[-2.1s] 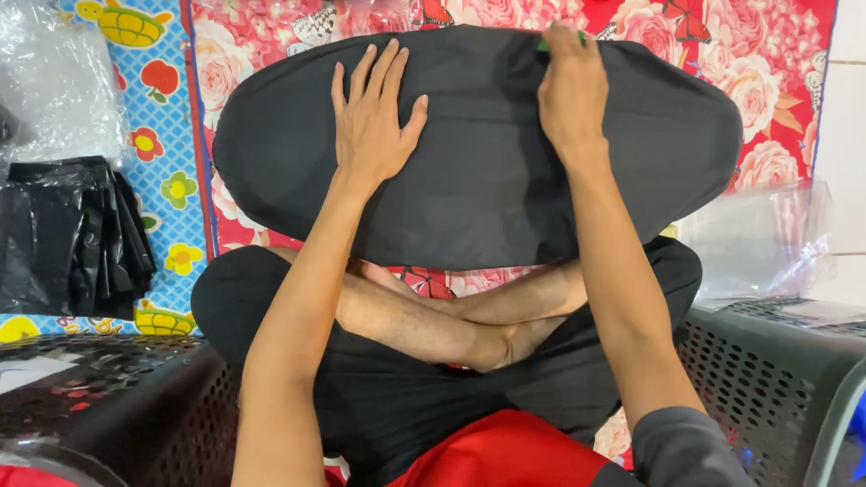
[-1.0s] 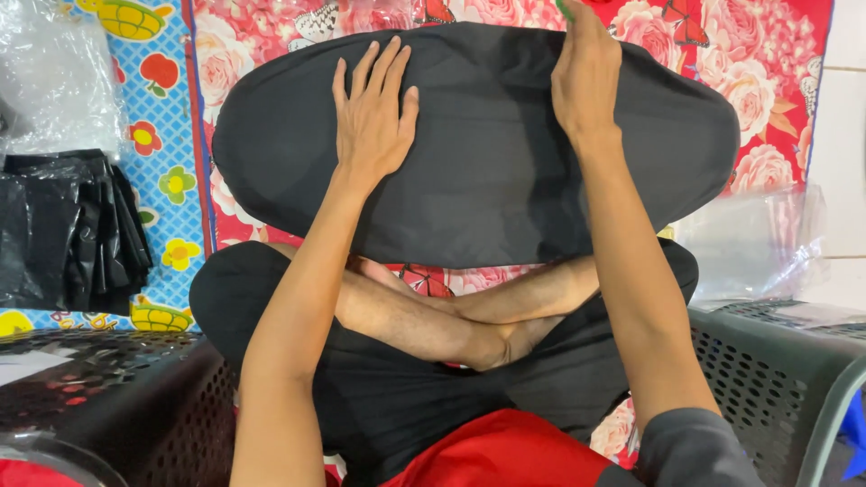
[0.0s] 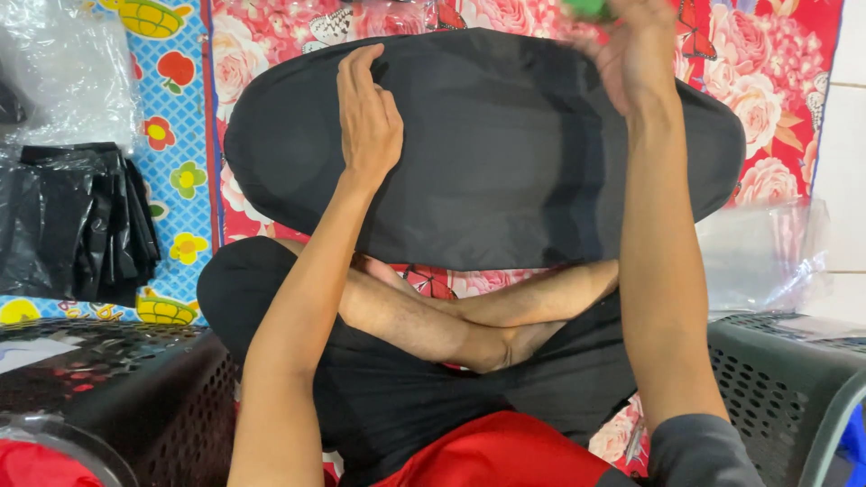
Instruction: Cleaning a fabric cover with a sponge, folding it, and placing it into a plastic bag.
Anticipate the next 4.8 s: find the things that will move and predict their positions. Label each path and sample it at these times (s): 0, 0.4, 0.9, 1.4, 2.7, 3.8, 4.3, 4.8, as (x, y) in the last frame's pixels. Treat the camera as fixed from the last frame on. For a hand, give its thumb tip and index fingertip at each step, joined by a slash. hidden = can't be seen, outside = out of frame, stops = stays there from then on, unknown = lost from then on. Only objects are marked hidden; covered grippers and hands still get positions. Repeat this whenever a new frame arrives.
green sponge: (597, 9) (595, 3) (585, 4) (434, 77) (626, 40) (431, 350) (582, 348) (727, 345)
left hand: (376, 97)/(381, 48) (376, 98)/(381, 49) (372, 98)/(370, 50) (371, 97)/(370, 48) (370, 95)/(374, 48) (481, 159)/(498, 134) (485, 161)/(503, 132) (678, 279)/(695, 237)

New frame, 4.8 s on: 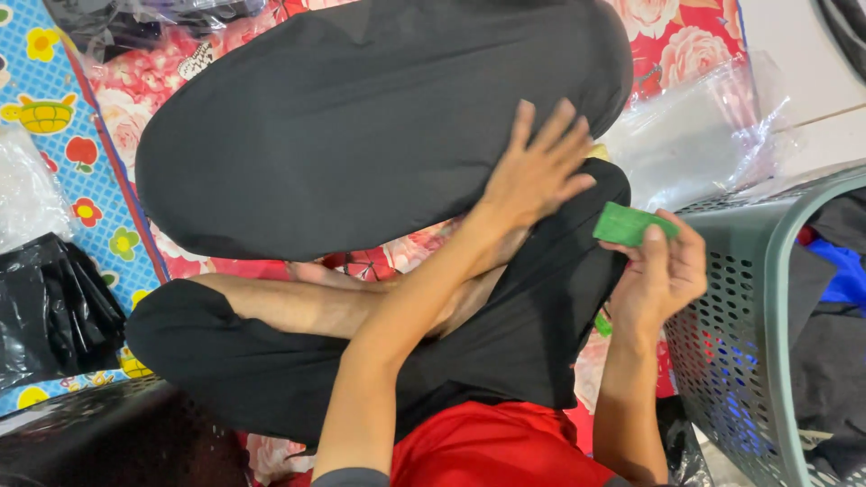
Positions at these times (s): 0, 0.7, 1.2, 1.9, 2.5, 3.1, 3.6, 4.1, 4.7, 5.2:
green sponge: (633, 226) (624, 179) (653, 204) (621, 196) stops
black fabric seat cover: (386, 127) (386, 127) (386, 127) (392, 125) (386, 120) (385, 107) (389, 98) (396, 104) (396, 110) (394, 121)
left hand: (585, 180)/(585, 133) (399, 178)/(408, 169) (352, 220)/(373, 243) (347, 241)/(348, 237) (329, 246)/(330, 245) (309, 239)/(314, 242) (326, 225)/(308, 234) (114, 221)/(154, 238) (100, 162)/(107, 168) (82, 119)/(84, 115)
right hand: (655, 234)/(663, 215) (624, 186)/(627, 187) (646, 209)/(649, 206) (637, 189)/(655, 177) (604, 140)/(594, 138) (486, 108)/(489, 88) (338, 167)/(340, 120) (339, 150)/(346, 117) (351, 165)/(351, 125) (363, 167)/(363, 128)

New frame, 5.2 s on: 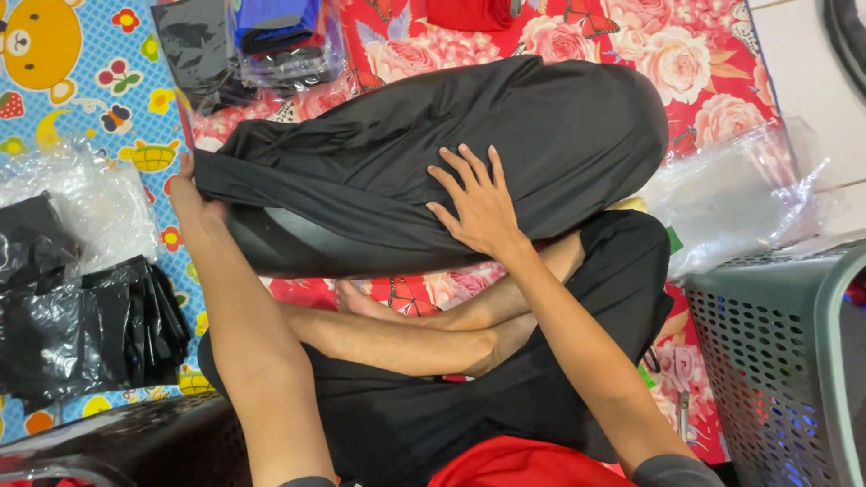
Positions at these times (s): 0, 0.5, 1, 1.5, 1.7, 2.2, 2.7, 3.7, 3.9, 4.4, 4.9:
black fabric seat cover: (447, 160) (493, 147) (494, 153) (498, 151) (510, 154) (499, 176) (468, 182) (470, 104) (447, 117) (444, 117) (452, 131)
left hand: (186, 153)/(186, 149) (294, 183)/(306, 163) (324, 211)/(324, 192) (322, 206)/(320, 194) (366, 220)/(357, 224) (254, 225)/(285, 201) (205, 251)/(218, 218) (154, 212)/(154, 238) (168, 227)/(147, 224) (195, 258)/(130, 214) (261, 288)/(172, 241)
right hand: (430, 203)/(432, 168) (688, 127)/(701, 118) (649, 135)/(644, 145) (665, 153)/(660, 160) (668, 149)/(664, 155) (715, 122)/(709, 123) (701, 136)/(683, 97) (803, 4)/(794, 31) (765, 57)/(775, 26) (818, 36)/outside (793, 104)/outside

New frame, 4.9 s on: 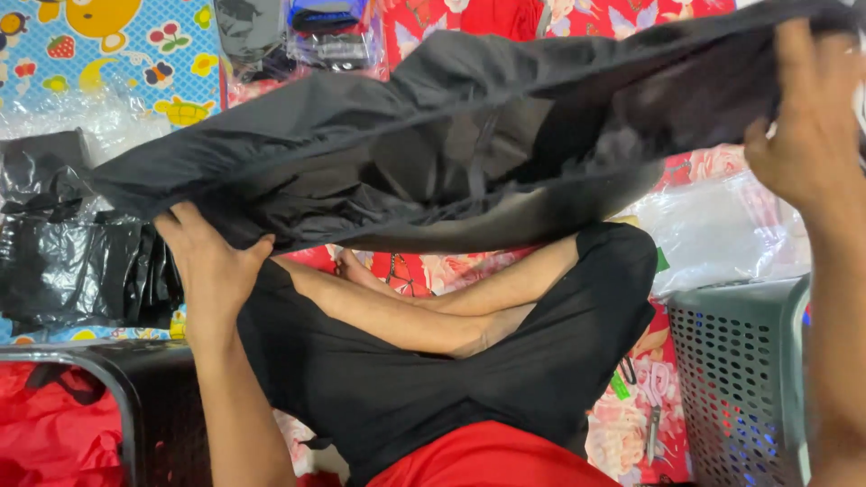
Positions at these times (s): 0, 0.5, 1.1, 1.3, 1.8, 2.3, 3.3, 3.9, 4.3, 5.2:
black fabric seat cover: (467, 138) (436, 143) (490, 166) (480, 175) (486, 181) (469, 185) (484, 187) (478, 112) (487, 83) (468, 151)
left hand: (275, 250)/(208, 190) (69, 331)/(56, 242) (221, 232)/(205, 198) (216, 220)/(210, 200) (203, 237)/(197, 211) (172, 211)/(180, 222) (155, 200)/(137, 205) (131, 85)/(114, 66) (175, 148)/(158, 135) (248, 226)/(249, 218)
right hand: (752, 146)/(756, 53) (740, 155)/(744, 138) (780, 117)/(789, 107) (764, 134)/(749, 121) (814, 120)/(813, 112) (809, 123)/(781, 120) unknown

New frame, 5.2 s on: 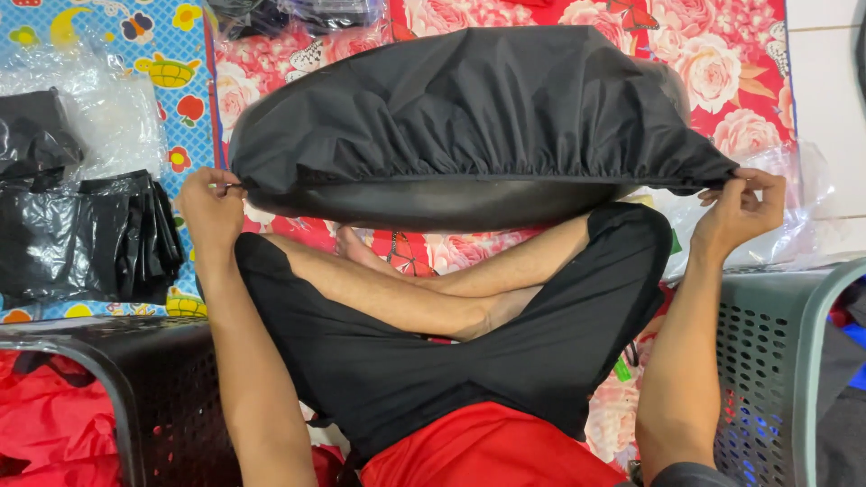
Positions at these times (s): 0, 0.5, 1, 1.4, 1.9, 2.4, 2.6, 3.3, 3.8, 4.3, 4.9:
black fabric seat cover: (474, 115) (463, 111) (461, 112) (451, 122) (457, 123) (470, 117) (483, 111) (479, 102) (467, 108) (452, 107) (450, 107)
left hand: (235, 194)/(235, 185) (225, 199)/(216, 170) (335, 162)/(301, 121) (341, 185)/(288, 148) (252, 171)/(251, 186) (253, 175)/(244, 184) (252, 176)/(244, 183) (485, 182)/(498, 144) (484, 173)/(487, 138) (254, 133)/(219, 101) (265, 197)/(267, 181)
right hand: (738, 184)/(742, 178) (678, 192)/(689, 178) (546, 144)/(568, 107) (552, 107)/(569, 71) (690, 152)/(691, 175) (703, 145)/(685, 169) (750, 110)/(723, 137) (688, 159)/(707, 154) (670, 176)/(694, 177) (636, 161)/(671, 138) (324, 143)/(324, 101)

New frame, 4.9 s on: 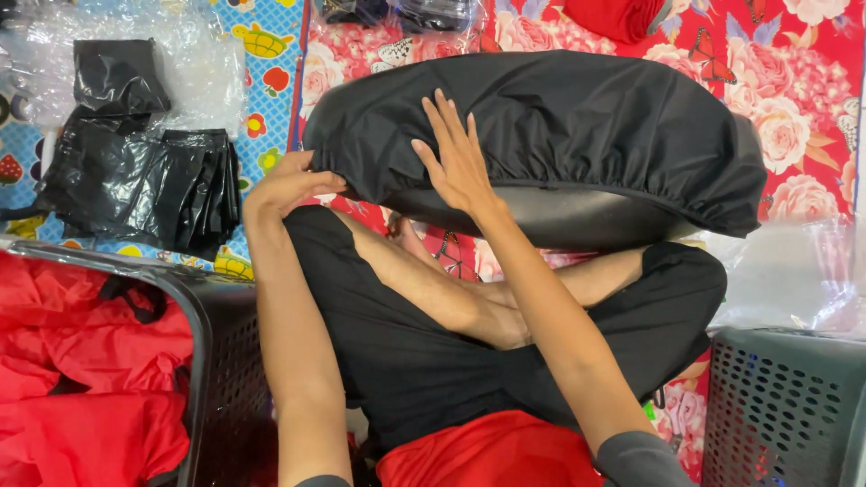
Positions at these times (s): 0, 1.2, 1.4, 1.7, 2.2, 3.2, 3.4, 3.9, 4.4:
black fabric seat cover: (539, 124) (539, 125) (549, 124) (556, 125) (599, 119) (620, 131) (623, 133) (622, 135) (611, 137)
left hand: (337, 181)/(340, 165) (311, 145)/(318, 155) (347, 151)/(327, 164) (360, 160)/(342, 160) (619, 140)/(624, 134) (524, 177)/(534, 179) (521, 176)/(532, 178) (526, 183)/(529, 185) (601, 171)/(593, 115)
right hand: (417, 139)/(425, 99) (432, 122)/(435, 100) (429, 122)/(434, 98) (432, 125)/(434, 102) (629, 126)/(625, 126) (673, 187)/(685, 197) (668, 192)/(679, 200) (674, 187)/(676, 189) (661, 191)/(670, 181)

